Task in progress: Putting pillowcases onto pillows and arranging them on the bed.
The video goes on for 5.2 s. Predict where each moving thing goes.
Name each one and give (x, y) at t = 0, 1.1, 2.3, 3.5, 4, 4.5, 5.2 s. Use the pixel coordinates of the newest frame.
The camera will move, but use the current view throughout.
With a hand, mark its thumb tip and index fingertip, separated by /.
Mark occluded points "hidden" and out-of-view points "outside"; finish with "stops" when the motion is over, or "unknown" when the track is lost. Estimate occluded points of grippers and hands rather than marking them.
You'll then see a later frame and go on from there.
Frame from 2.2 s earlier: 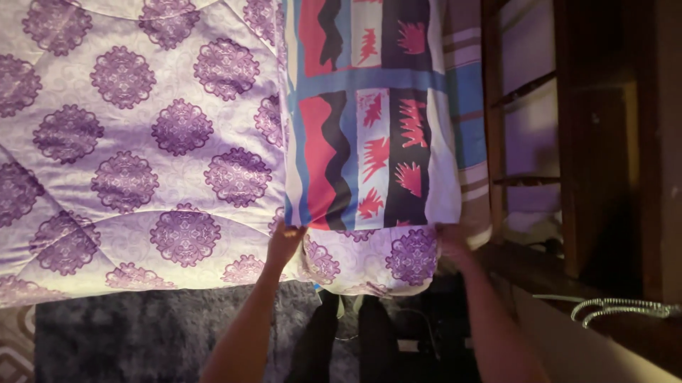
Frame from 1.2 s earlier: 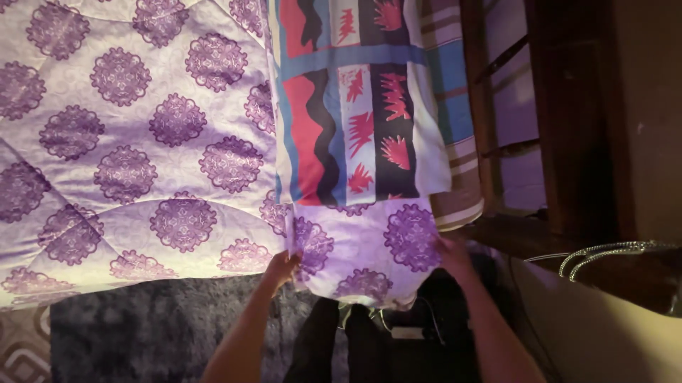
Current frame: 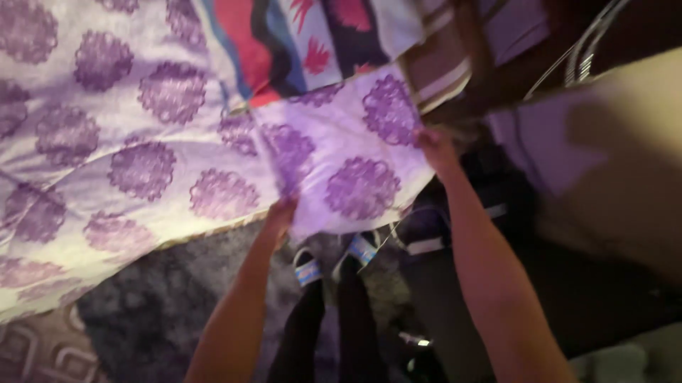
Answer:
red, blue and black patterned pillow: (309, 32) (309, 32) outside outside outside outside outside
purple floral comforter: (155, 138) (107, 106) stops
left hand: (293, 202)/(299, 199) (243, 122)/(249, 125) (237, 114)/(244, 121) outside outside outside (222, 8)/(236, 14)
right hand: (416, 142)/(414, 140) (413, 61)/(404, 72) (427, 36)/(422, 46) outside outside outside outside

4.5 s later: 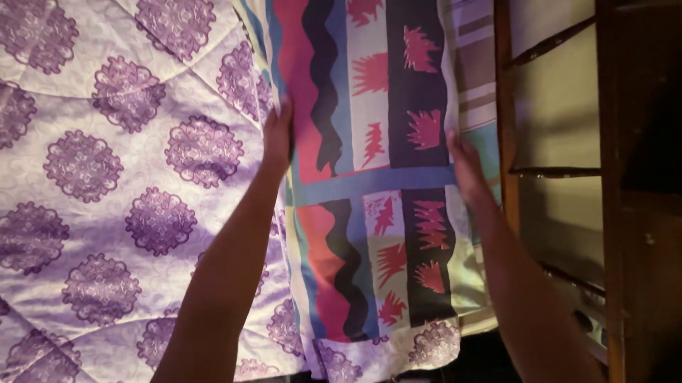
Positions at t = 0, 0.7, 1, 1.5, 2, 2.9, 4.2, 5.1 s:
red, blue and black patterned pillow: (371, 165) (376, 169) (381, 161) (374, 153) (368, 156) (379, 174) (394, 168) (397, 158)
left hand: (286, 99)/(293, 99) (298, 220)/(307, 212) (314, 254)/(333, 251) (300, 278)/(308, 281) (280, 259)/(277, 248) unknown
right hand: (451, 136)/(441, 137) (452, 220)/(444, 221) (461, 249)/(459, 249) (482, 261)/(472, 262) (498, 240)/(501, 238) (439, 40)/(451, 35) (485, 86)/(471, 82) (472, 230)/(459, 222)

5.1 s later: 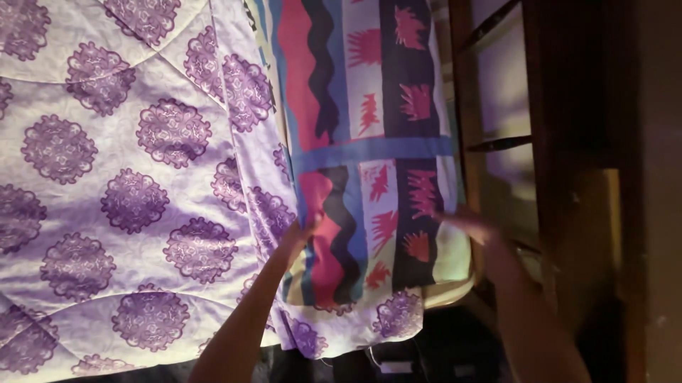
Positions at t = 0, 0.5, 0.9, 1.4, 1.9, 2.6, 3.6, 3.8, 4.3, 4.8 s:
red, blue and black patterned pillow: (373, 144) (362, 143) (360, 144) (361, 154) (361, 154) (361, 154) (368, 175) (374, 164) (352, 170) (355, 168)
purple floral comforter: (149, 186) (149, 186) (149, 186) (149, 186) (104, 262) (125, 281) (92, 277) stops
left hand: (314, 217)/(315, 217) (308, 278)/(303, 281) (296, 313)/(297, 311) (268, 319)/(258, 321) (265, 348)/(277, 350) (268, 330)/(275, 337) (319, 288)/(330, 290) (303, 296)/(313, 292) (281, 319)/(293, 324) (260, 278)/(251, 270)
right hand: (440, 210)/(430, 204) (470, 252)/(466, 249) (462, 267)/(456, 267) (462, 304)/(460, 294) (391, 336)/(407, 336) (413, 312)/(409, 307) (446, 287)/(434, 280) (456, 265)/(445, 264) (469, 267)/(462, 258) (455, 258)/(438, 253)

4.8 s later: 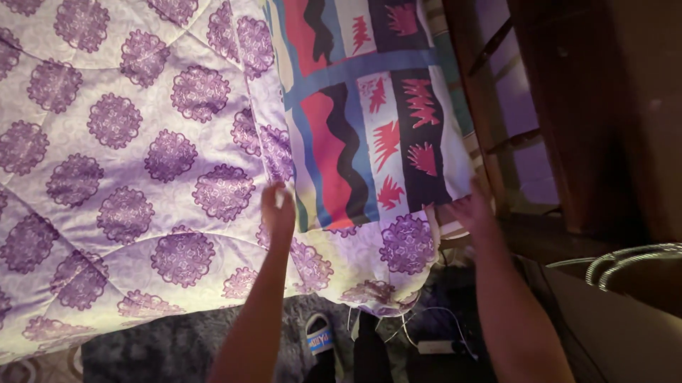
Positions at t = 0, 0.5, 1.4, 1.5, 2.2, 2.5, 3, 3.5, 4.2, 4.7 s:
purple floral comforter: (155, 170) (155, 170) (155, 170) (154, 168) (46, 336) stops
left hand: (288, 190)/(280, 185) (319, 154)/(313, 157) (288, 251)/(289, 249) (294, 260)/(297, 257) (284, 314)/(285, 308) (239, 358)/(233, 336) outside outside outside outside
right hand: (474, 178)/(459, 182) (473, 152)/(464, 147) (458, 212)/(451, 216) (433, 220)/(431, 229) (421, 255)/(433, 249) (325, 320)/(322, 303) outside outside outside outside

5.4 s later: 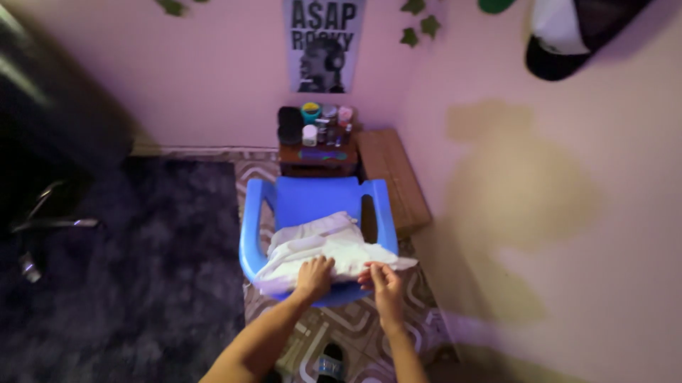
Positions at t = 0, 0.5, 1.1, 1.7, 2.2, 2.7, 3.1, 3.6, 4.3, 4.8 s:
white pillow: (325, 253) (203, 263) (10, 352) outside outside outside outside hidden hidden hidden
left hand: (327, 279)/(329, 265) (171, 295)/(151, 280) outside outside outside outside unknown
right hand: (372, 266)/(362, 266) (236, 237)/(234, 205) outside/(12, 264) outside outside outside outside unknown

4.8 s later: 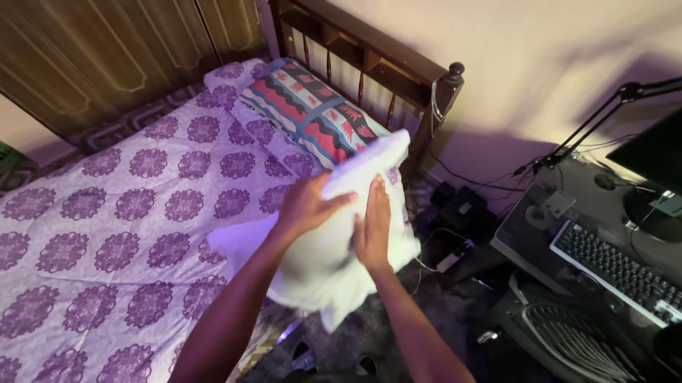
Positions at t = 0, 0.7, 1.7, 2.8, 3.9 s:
white pillow: (328, 236) (322, 236) (374, 198) (348, 122) (337, 124)
left hand: (353, 201)/(336, 183) (339, 228)/(327, 198) (316, 189)/(317, 190) (314, 127)/(303, 133) (300, 114)/(292, 121)
right hand: (376, 208)/(388, 186) (363, 243)/(365, 230) (438, 145)/(434, 152) (376, 90)/(372, 90) (356, 90)/(355, 96)

